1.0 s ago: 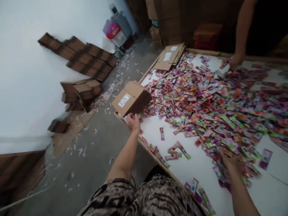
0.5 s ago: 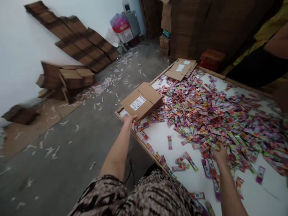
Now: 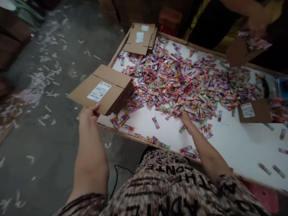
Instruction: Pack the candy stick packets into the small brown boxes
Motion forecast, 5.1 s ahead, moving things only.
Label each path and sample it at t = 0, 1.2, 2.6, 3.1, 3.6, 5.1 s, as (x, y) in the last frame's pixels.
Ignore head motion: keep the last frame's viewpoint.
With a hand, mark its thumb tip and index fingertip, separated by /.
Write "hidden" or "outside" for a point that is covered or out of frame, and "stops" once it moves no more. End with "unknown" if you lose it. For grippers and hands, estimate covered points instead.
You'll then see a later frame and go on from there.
small brown cardboard box with white label: (100, 89) (188, 139) (186, 151) (155, 124) (186, 107) (189, 124)
left hand: (100, 103)/(94, 104) (181, 136)/(176, 127) (181, 155)/(187, 142) (151, 123)/(145, 121) (181, 109)/(176, 107) (186, 126)/(187, 125)
right hand: (177, 118)/(177, 113) (194, 141)/(196, 132) (187, 148)/(185, 146) (213, 131)/(211, 133) unknown

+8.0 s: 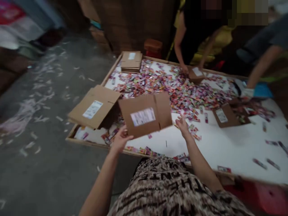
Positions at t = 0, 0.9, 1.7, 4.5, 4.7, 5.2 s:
small brown cardboard box with white label: (146, 115) (183, 140) (179, 153) (173, 146) stops
large heap of candy stick packets: hidden hidden hidden (191, 88) (177, 112) (193, 91)
left hand: (135, 136)/(130, 128) (178, 146)/(176, 133) (172, 149)/(173, 149) (176, 85)/(175, 81) (160, 99)/(156, 100) (185, 97)/(182, 94)
right hand: (176, 120)/(177, 116) (185, 141)/(189, 136) (184, 151)/(182, 152) (198, 91)/(198, 89) (199, 110)/(202, 109) (194, 101)/(195, 101)

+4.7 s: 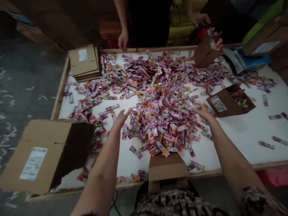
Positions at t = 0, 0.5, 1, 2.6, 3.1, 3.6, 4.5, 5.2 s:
small brown cardboard box with white label: (168, 170) (168, 170) (173, 168) (144, 138) (150, 138) (146, 141) (156, 139) (156, 137)
large heap of candy stick packets: (163, 117) (173, 90) hidden hidden hidden hidden hidden hidden
bunch of candy stick packets: hidden hidden hidden hidden (161, 121) (146, 133) (156, 138) (156, 135)
left hand: (135, 109)/(132, 111) (164, 105)/(159, 98) (167, 189)/(170, 165) (141, 140)/(137, 138) (151, 146)/(148, 143) (145, 153)/(136, 137) (158, 146)/(159, 142) (152, 140)/(157, 137)
right hand: (189, 109)/(192, 105) (178, 104)/(181, 102) (183, 177)/(179, 158) unknown

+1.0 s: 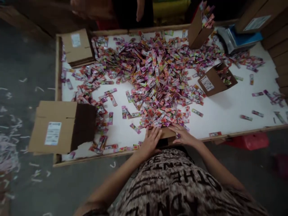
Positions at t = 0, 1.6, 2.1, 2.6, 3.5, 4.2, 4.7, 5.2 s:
small brown cardboard box with white label: (165, 136) (141, 117) (147, 117) (142, 116) (151, 116) (150, 114) (150, 116) (166, 124)
bunch of candy stick packets: hidden hidden (154, 100) (142, 109) (151, 113) (150, 111) (151, 116) (169, 128)
left hand: (160, 148)/(162, 132) (138, 118)/(135, 117) (147, 121)/(144, 120) (142, 124)/(133, 113) (153, 120)/(153, 117) (147, 115)/(151, 113) (146, 115)/(149, 114) (157, 104)/(161, 109)

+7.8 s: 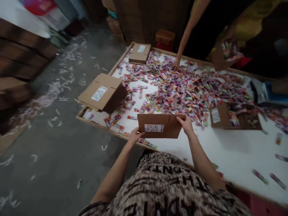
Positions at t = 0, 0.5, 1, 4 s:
small brown cardboard box with white label: (161, 126) (183, 139) (183, 152) hidden
left hand: (145, 134)/(143, 130) (168, 136)/(162, 126) (171, 150)/(170, 147) unknown
right hand: (176, 118)/(178, 114) (189, 135)/(192, 127) (186, 143)/(186, 138) (187, 129)/(185, 127)

